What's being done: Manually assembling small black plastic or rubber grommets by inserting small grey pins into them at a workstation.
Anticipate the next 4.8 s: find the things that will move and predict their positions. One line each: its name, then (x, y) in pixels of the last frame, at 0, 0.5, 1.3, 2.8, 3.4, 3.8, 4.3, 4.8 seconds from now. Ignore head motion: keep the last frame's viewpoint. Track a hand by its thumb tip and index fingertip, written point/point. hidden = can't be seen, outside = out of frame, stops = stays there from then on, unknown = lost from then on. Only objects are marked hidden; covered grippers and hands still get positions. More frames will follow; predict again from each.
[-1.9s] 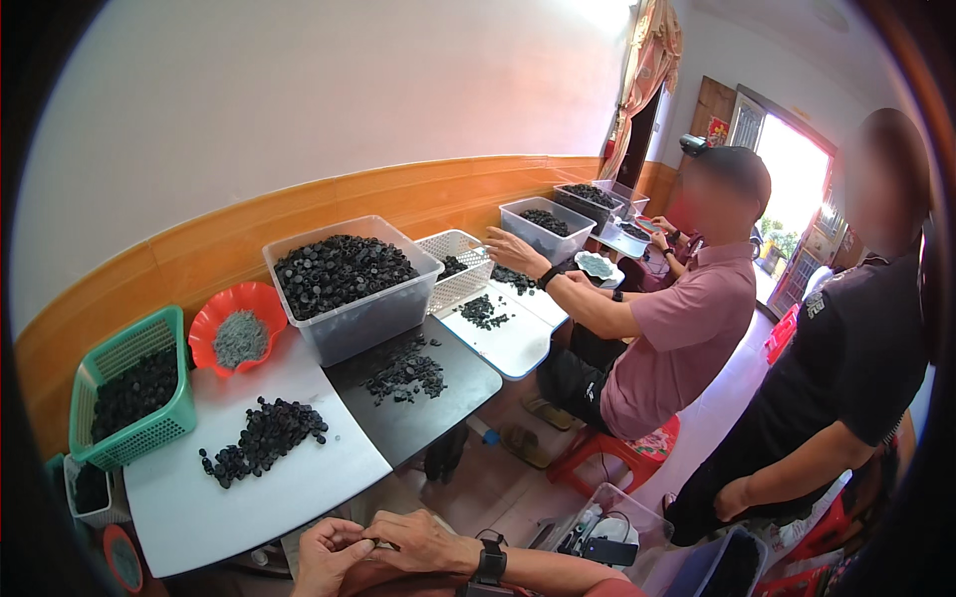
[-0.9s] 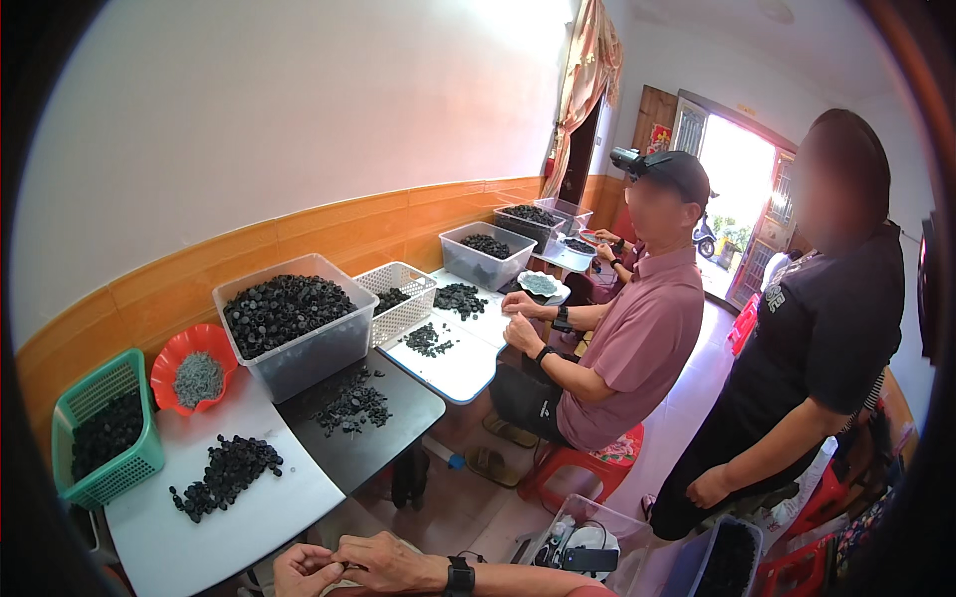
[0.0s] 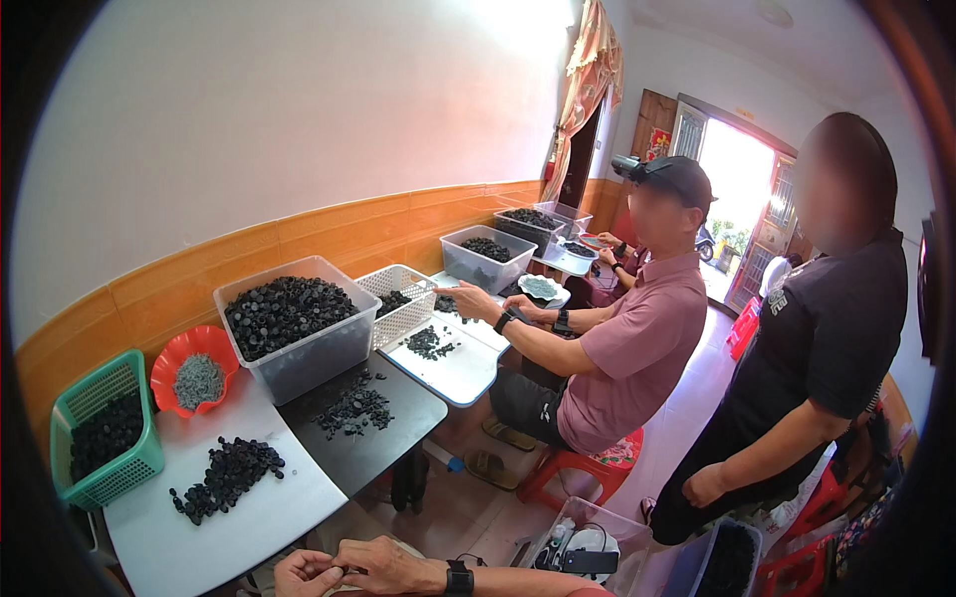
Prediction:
small black grommet disc: hidden hidden hidden hidden hidden (291, 477) (287, 506) (285, 526)
left hand: (338, 569)/(334, 558) (338, 570)/(334, 558) (326, 569)/(320, 555) (106, 435)/(98, 421) (238, 529)/(232, 521) (262, 535)/(256, 527) (272, 527)/(269, 518) (279, 530)/(282, 523)
right hand: (339, 579)/(342, 564) (343, 576)/(343, 563) (337, 581)/(316, 559) (335, 569)/(318, 558) (311, 499)/(302, 484) (295, 485)/(294, 474) (292, 510)/(287, 499) (295, 535)/(290, 526)

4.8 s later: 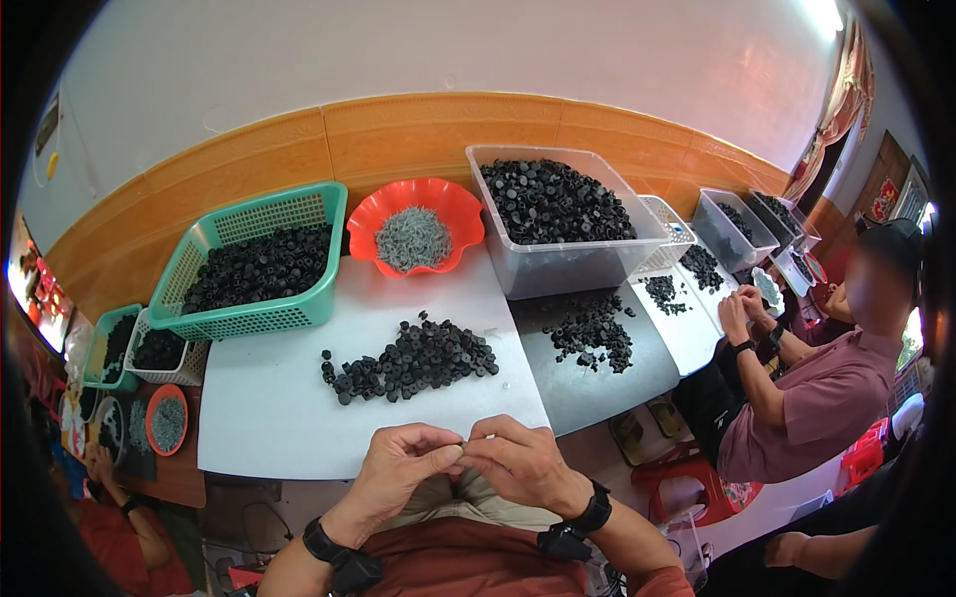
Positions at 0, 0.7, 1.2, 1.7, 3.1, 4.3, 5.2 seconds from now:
small black grommet disc: (463, 445) (453, 437) (454, 436) (458, 439) (454, 438) (437, 433) (452, 444)
left hand: (454, 448)/(459, 438) (450, 446)/(451, 434) (452, 444)/(452, 433) (455, 449)/(455, 437) (452, 445)/(452, 433) (424, 437)/(431, 423) (438, 448)/(445, 434)
right hand: (468, 458)/(472, 449) (564, 357)/(562, 350) (506, 333)/(496, 325) (506, 329)/(491, 323) (512, 331)/(499, 323) (467, 442)/(461, 426) (463, 451)/(453, 434)

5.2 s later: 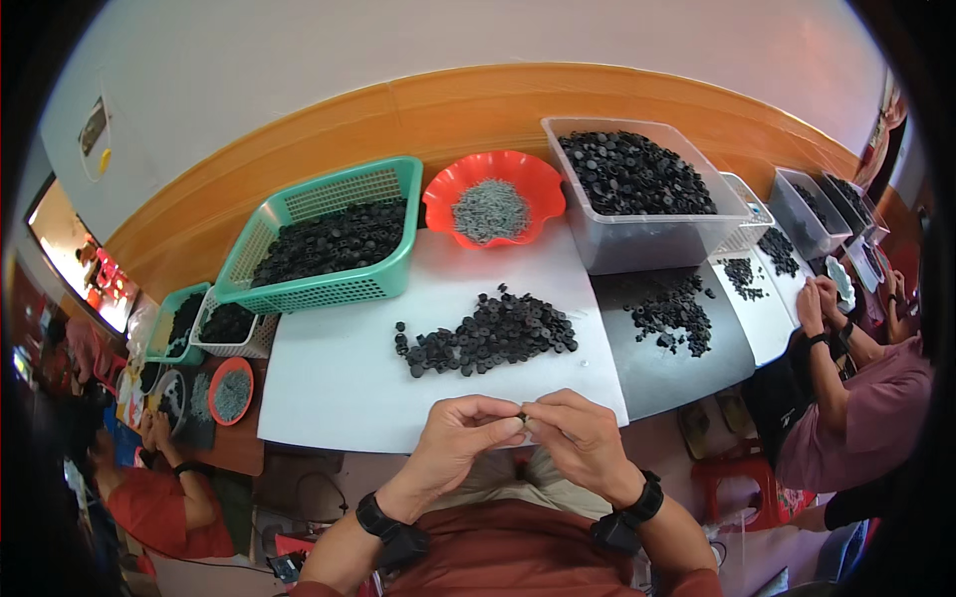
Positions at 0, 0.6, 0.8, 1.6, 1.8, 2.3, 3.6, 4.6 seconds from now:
small grey pin: (526, 418) (534, 422) (530, 419) (526, 413) (528, 412) (522, 409) (529, 408) (498, 409)
round black grommet cap: hidden hidden hidden hidden hidden hidden (453, 384) (477, 403)
left hand: (507, 422)/(515, 407) (516, 421)/(524, 416) (512, 418)/(520, 410) (506, 411)/(516, 402) (511, 414)/(518, 404) (425, 382)/(412, 365) (453, 394)/(451, 375) (459, 403)/(471, 387)
right hand: (532, 425)/(524, 408) (530, 434)/(523, 402) (526, 436)/(519, 396) (523, 425)/(526, 406) (527, 420)/(529, 403) (530, 417)/(537, 401) (539, 416)/(540, 400) (507, 416)/(509, 398)

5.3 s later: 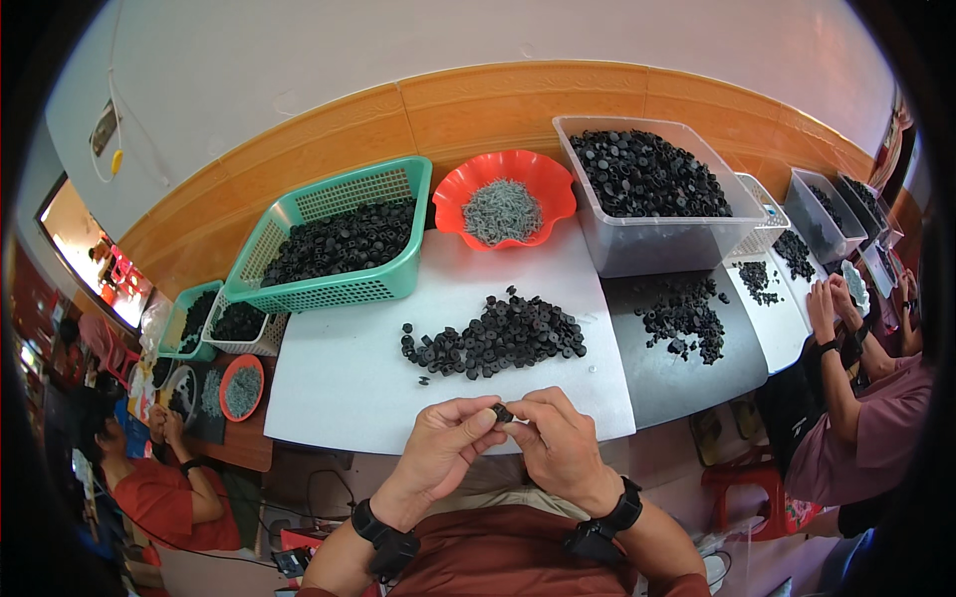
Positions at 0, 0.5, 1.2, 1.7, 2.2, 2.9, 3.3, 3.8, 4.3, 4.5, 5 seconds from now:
small black grommet disc: (506, 415) (507, 418) (521, 425) (528, 439) (522, 443) hidden hidden hidden hidden hidden hidden
round black grommet cap: (499, 412) (502, 415) (519, 425) (525, 439) (521, 444) hidden hidden hidden hidden hidden hidden
left hand: (484, 413)/(495, 400) (487, 415)/(499, 403) (510, 430)/(519, 418) (514, 438)/(516, 421) (510, 442)/(505, 431) (332, 280)/(322, 265) (436, 392)/(433, 376) (452, 404)/(452, 394) (462, 411)/(466, 403) stops
right hand: (508, 425)/(512, 407) (509, 429)/(510, 409) (520, 431)/(526, 420) (521, 451)/(518, 429) (511, 454)/(509, 431) (524, 453)/(524, 434) (528, 442)/(526, 431) (585, 372)/(590, 357) (585, 361)/(586, 345) (587, 366)/(585, 352) (528, 387)/(523, 369)

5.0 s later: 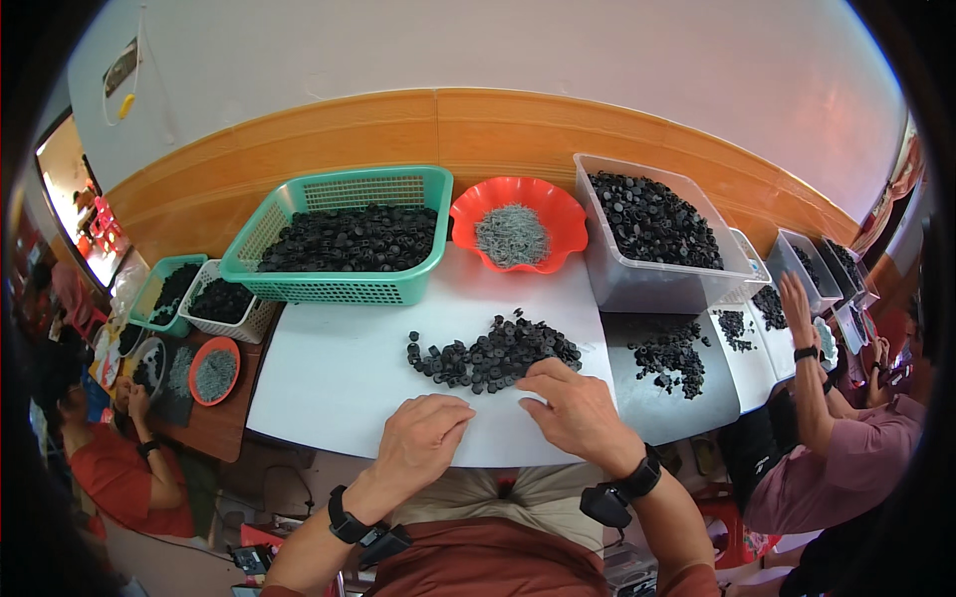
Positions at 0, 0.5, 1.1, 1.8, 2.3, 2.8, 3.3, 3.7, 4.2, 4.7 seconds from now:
round black grommet cap: hidden hidden hidden hidden hidden hidden (448, 411) (416, 402) (417, 404) (427, 406)
small black grommet disc: hidden hidden hidden hidden (491, 391) (473, 424) (478, 422) (441, 410) (443, 411) (466, 419)
left hand: (462, 424)/(468, 415) (449, 428)/(460, 417) (443, 426)/(452, 413) (450, 418)/(456, 408) (447, 415)/(447, 403) (457, 417)/(461, 400) (442, 415)/(445, 405) (410, 406)/(414, 393) (411, 409)/(414, 397) (439, 423)/(447, 405)
right hand: (527, 405)/(524, 388) (467, 400)/(457, 380) (468, 396)/(464, 383) (472, 393)/(483, 372) (482, 405)/(489, 383) (458, 438)/(463, 412) (462, 436)/(473, 413) (474, 408)/(480, 389) (447, 424)/(451, 406) (468, 429)/(472, 412)

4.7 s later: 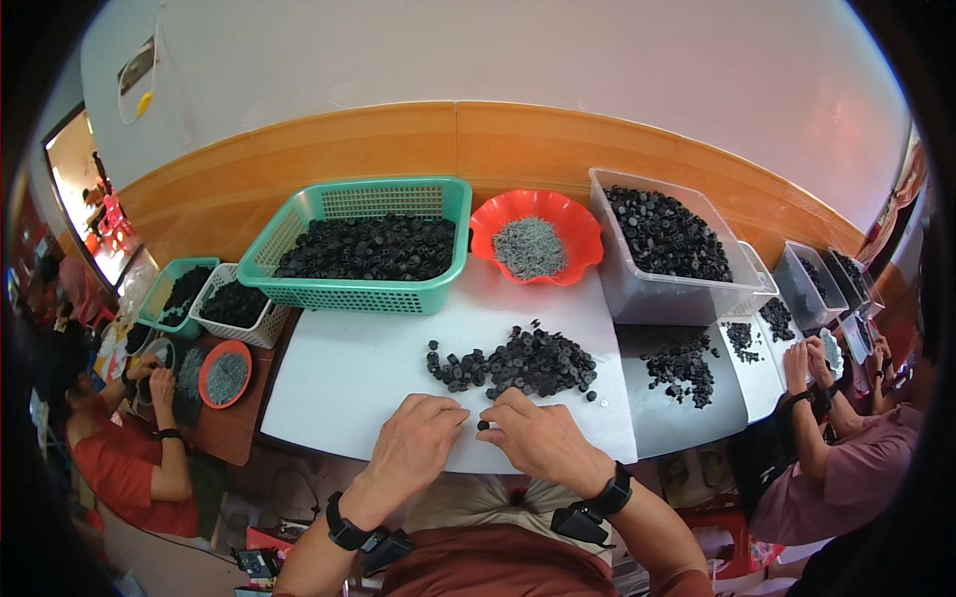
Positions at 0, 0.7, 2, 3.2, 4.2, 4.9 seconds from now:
small black grommet disc: (484, 425) (485, 443) (477, 436) (478, 438) (492, 445) (502, 450)
small grey pin: hidden hidden hidden (603, 351) (498, 446) (507, 449)
left hand: (456, 429)/(464, 412) (469, 438)/(472, 431) (471, 446)/(464, 434) (471, 444)/(468, 431) (480, 451)/(480, 439) (486, 451)/(493, 442)
right hand: (484, 436)/(489, 419) (485, 456)/(484, 430) (537, 262)/(534, 243) (611, 355)/(604, 348) (499, 451)/(499, 439) (503, 461)/(503, 434)

